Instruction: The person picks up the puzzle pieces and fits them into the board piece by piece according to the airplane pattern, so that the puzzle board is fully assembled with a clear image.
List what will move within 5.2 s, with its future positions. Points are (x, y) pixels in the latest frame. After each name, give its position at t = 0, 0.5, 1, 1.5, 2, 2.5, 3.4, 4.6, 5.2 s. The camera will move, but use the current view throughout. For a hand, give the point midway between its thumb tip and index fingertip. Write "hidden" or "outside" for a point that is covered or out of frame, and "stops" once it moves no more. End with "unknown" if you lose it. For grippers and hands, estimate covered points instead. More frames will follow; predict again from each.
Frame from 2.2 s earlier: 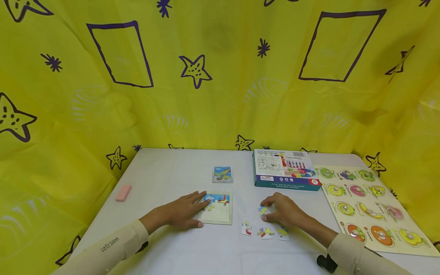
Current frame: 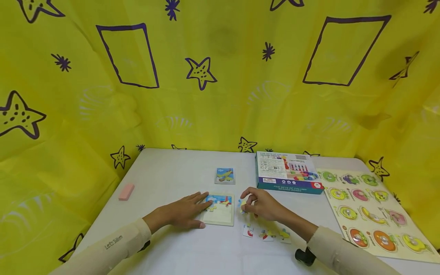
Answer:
blue and yellow puzzle piece: (243, 205) (237, 205) (230, 204) (220, 206) stops
right hand: (244, 205) (239, 206) (231, 203) (223, 207) (221, 206) (223, 208) (223, 210) (237, 203) (261, 203)

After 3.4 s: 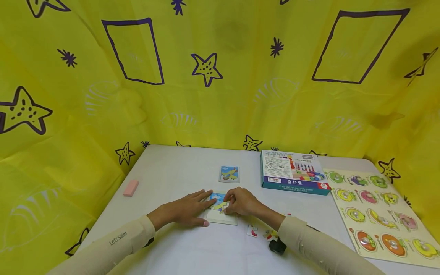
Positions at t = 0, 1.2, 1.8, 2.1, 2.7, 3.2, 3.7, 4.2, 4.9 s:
blue multicolored puzzle piece: (289, 215) (289, 215) (289, 215) (289, 215) (288, 217) (288, 217) (288, 217) (288, 216) (278, 210)
right hand: (227, 208) (241, 202) (266, 203) (277, 205) (290, 218) (291, 220) (292, 220) (290, 220) (281, 211)

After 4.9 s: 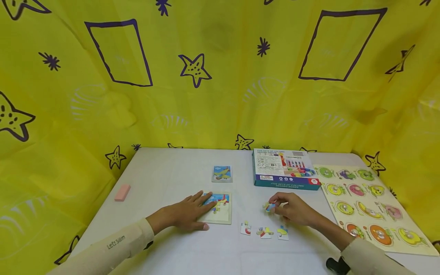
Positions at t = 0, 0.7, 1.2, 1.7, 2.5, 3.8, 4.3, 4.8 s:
blue multicolored puzzle piece: (269, 208) (246, 205) (233, 206) (225, 205) stops
right hand: (273, 208) (248, 206) (237, 207) (229, 208) (228, 208) (229, 209) (229, 208) (238, 209)

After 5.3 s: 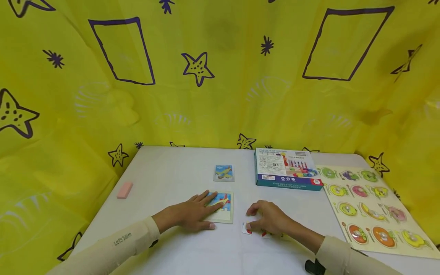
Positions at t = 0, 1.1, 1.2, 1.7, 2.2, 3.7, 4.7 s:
white puzzle piece with red curve: (247, 228) (248, 226) (248, 226) (248, 223) (244, 214) (218, 214) (210, 213)
right hand: (250, 223) (250, 228) (250, 229) (249, 227) (245, 220) (220, 213) (213, 213)

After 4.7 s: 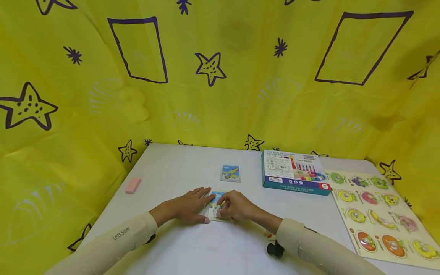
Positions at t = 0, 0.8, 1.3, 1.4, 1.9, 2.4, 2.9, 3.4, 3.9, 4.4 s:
right hand: (220, 212) (219, 214) (218, 215) (218, 214) (223, 212) (243, 215) (266, 219) (276, 227) (274, 232) (274, 235)

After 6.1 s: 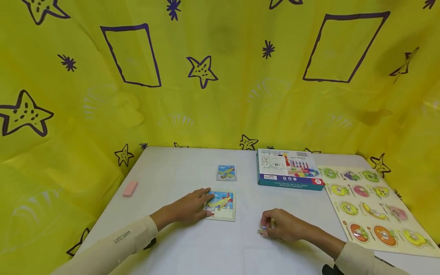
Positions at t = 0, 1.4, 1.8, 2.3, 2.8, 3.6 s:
white puzzle piece with red and yellow marks: (264, 230) (222, 211) (222, 210) (221, 211) stops
right hand: (265, 233) (226, 213) (225, 211) (223, 213) stops

